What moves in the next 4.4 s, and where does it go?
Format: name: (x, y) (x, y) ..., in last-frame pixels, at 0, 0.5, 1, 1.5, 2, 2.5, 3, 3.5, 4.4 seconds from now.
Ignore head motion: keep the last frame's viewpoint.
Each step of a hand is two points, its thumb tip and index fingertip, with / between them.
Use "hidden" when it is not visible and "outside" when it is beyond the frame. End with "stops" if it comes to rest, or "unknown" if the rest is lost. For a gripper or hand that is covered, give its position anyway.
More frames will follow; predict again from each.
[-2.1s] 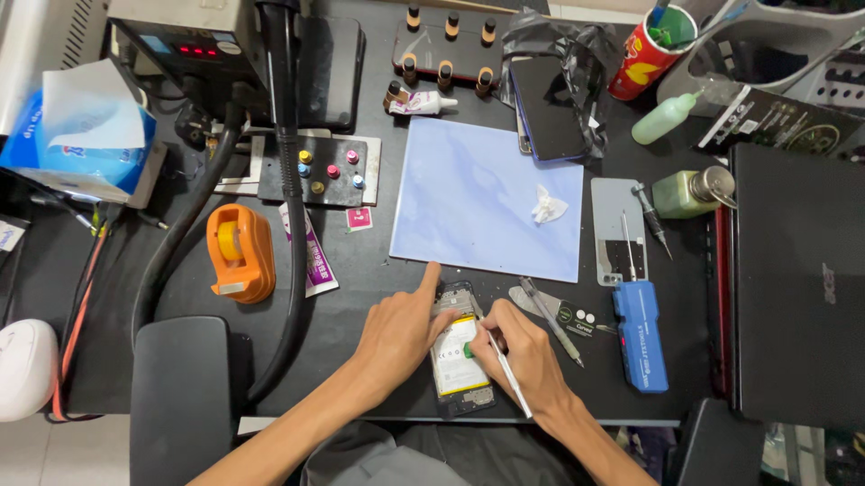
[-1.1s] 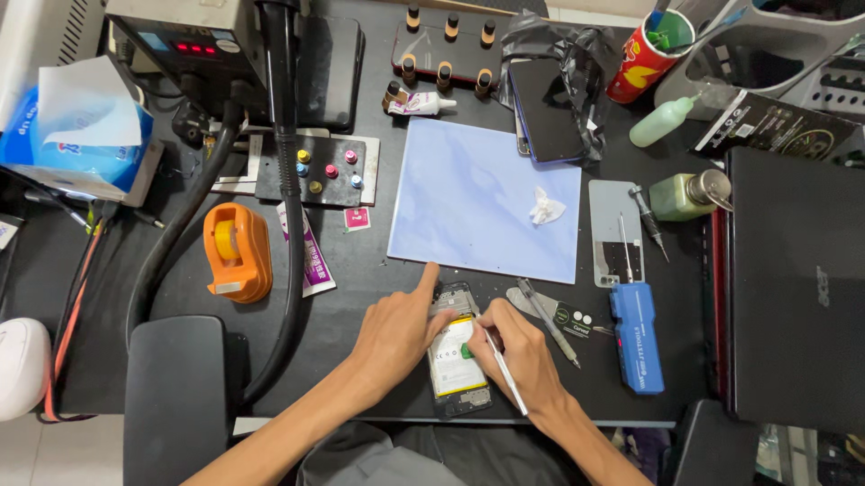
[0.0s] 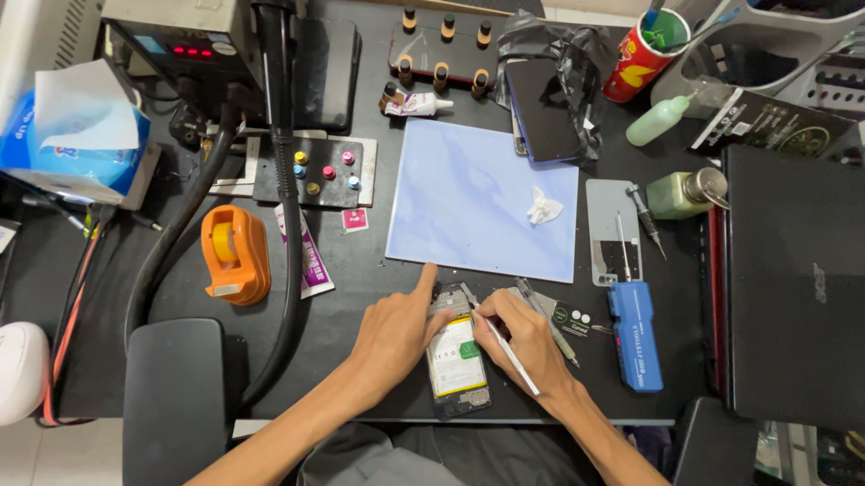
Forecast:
silver-handled craft knife: (503, 343) (514, 346) (504, 367) (506, 361) (512, 354) (508, 352) (506, 351) (504, 351) (503, 357)
left hand: (452, 315)/(429, 266) (452, 315)/(427, 272) (452, 411)/(438, 296) (445, 434)/(455, 318) (451, 433)/(464, 312) (452, 435)/(461, 303) stops

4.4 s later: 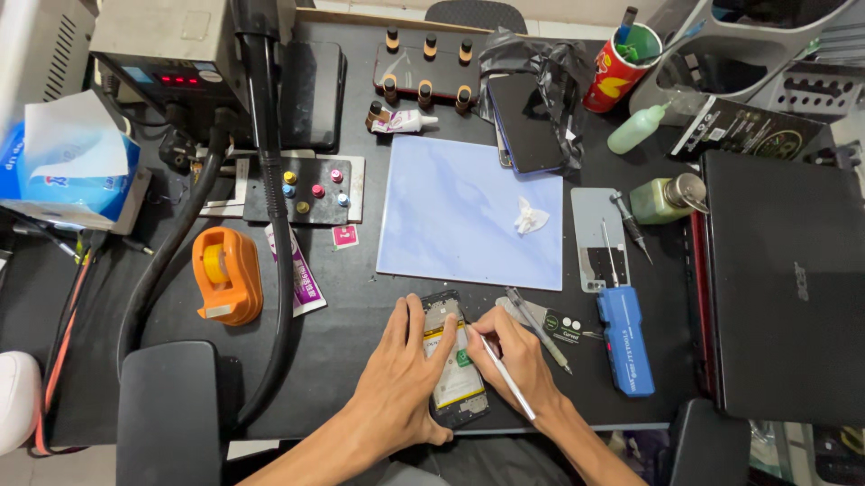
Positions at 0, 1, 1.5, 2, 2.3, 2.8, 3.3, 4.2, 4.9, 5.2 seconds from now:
opened phone chassis with battery: (453, 360) (453, 359) (453, 359) (452, 356) (450, 359) (446, 359) (441, 362) (428, 340) stops
silver-handled craft knife: (497, 363) (496, 362) (499, 363) (495, 366) (497, 366) (495, 363) (503, 357) (521, 365) (522, 372) (509, 375)
left hand: (443, 442)/(451, 311) (442, 440)/(448, 314) (442, 440)/(453, 312) (440, 438)/(452, 310) (432, 438)/(450, 315) (421, 439)/(451, 318) (413, 439)/(456, 321) (449, 371)/(438, 305) (451, 362)/(443, 295) (457, 365)/(443, 295)
right hand: (470, 334)/(480, 331) (468, 335)/(478, 332) (468, 329)/(480, 327) (467, 332)/(477, 326) (468, 333)/(478, 327) (468, 331)/(476, 327) (474, 331)/(482, 325) (497, 338)/(505, 325) (496, 343)/(507, 338) (483, 347)/(495, 343)

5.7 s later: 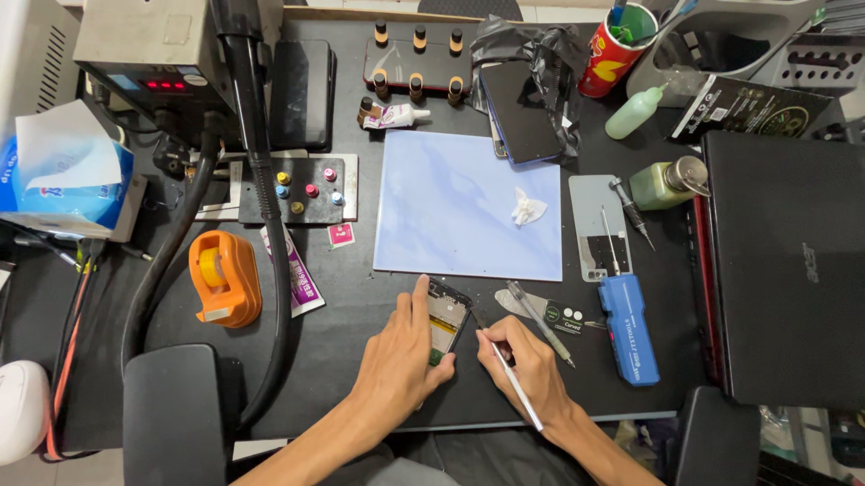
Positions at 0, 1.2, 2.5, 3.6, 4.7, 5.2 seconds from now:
left hand: (451, 362)/(420, 279) (452, 362)/(418, 279) (449, 364)/(417, 277) (432, 361)/(430, 270) (441, 366)/(439, 280) (446, 366)/(440, 282)

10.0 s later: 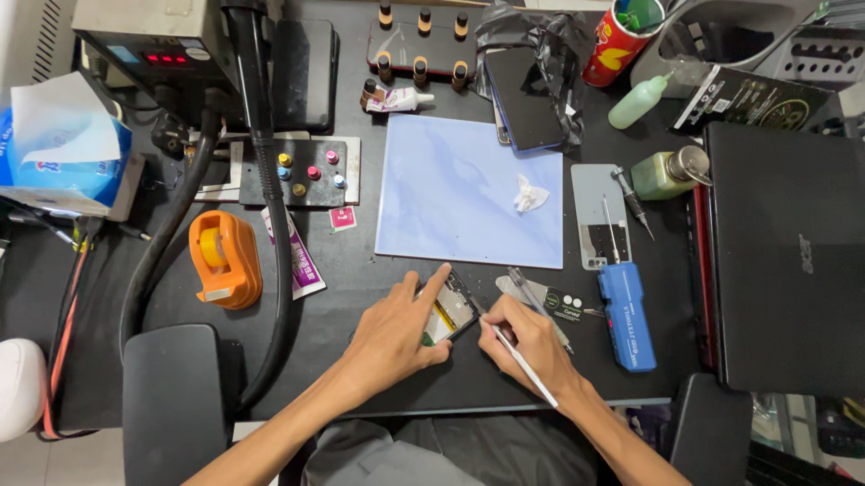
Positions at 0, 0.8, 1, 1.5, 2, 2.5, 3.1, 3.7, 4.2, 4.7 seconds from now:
silver-handled craft knife: (514, 352) (508, 345) (506, 341) (508, 349) (512, 345) (506, 338) (508, 339) (517, 334) (512, 318) (519, 314)
left hand: (443, 350)/(439, 265) (444, 349)/(439, 263) (443, 351)/(438, 265) (444, 350)/(440, 264) (444, 348)/(439, 262) (442, 350)/(439, 265) (443, 350)/(440, 264) (445, 351)/(441, 264) (452, 349)/(456, 265) (451, 348)/(460, 265)
right hand: (484, 331)/(492, 323) (481, 325)/(487, 317) (478, 318)/(486, 312) (481, 326)/(488, 318) (478, 322)/(488, 315) (477, 319)/(484, 313) (477, 318)/(485, 314) (479, 304)/(487, 300) (469, 305)/(482, 280) (480, 288)/(484, 286)

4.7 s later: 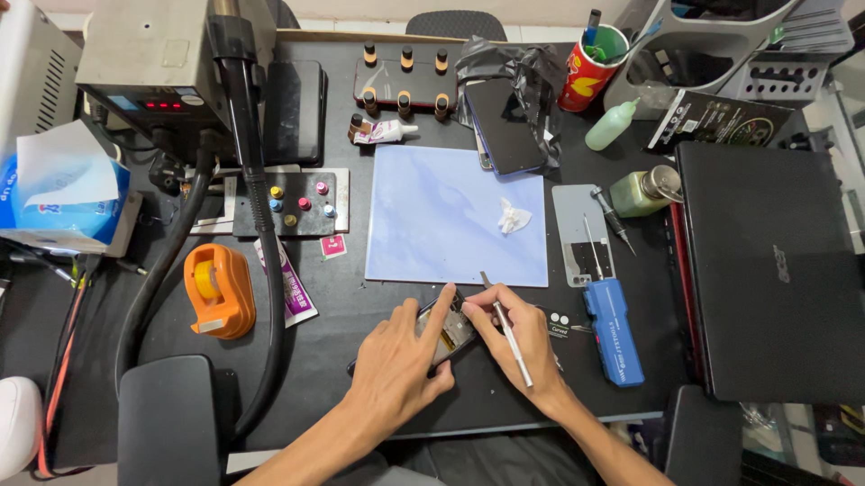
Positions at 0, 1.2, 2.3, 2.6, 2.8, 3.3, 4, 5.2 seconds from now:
opened phone chassis with battery: (418, 343) (418, 347) (407, 349) (401, 351) stops
silver-handled craft knife: (507, 331) (501, 327) (534, 330) (507, 347) (492, 358) (488, 357) stops
left hand: (443, 368)/(447, 285) (451, 375)/(445, 285) (430, 373)/(427, 288) (427, 372)/(412, 291) stops
right hand: (468, 308)/(472, 306) (476, 310)/(483, 303) (511, 298)/(500, 295) (481, 332)/(485, 322) (468, 346)/(475, 333) (462, 342)/(469, 332) (462, 343)/(472, 334) (459, 338)/(466, 330)

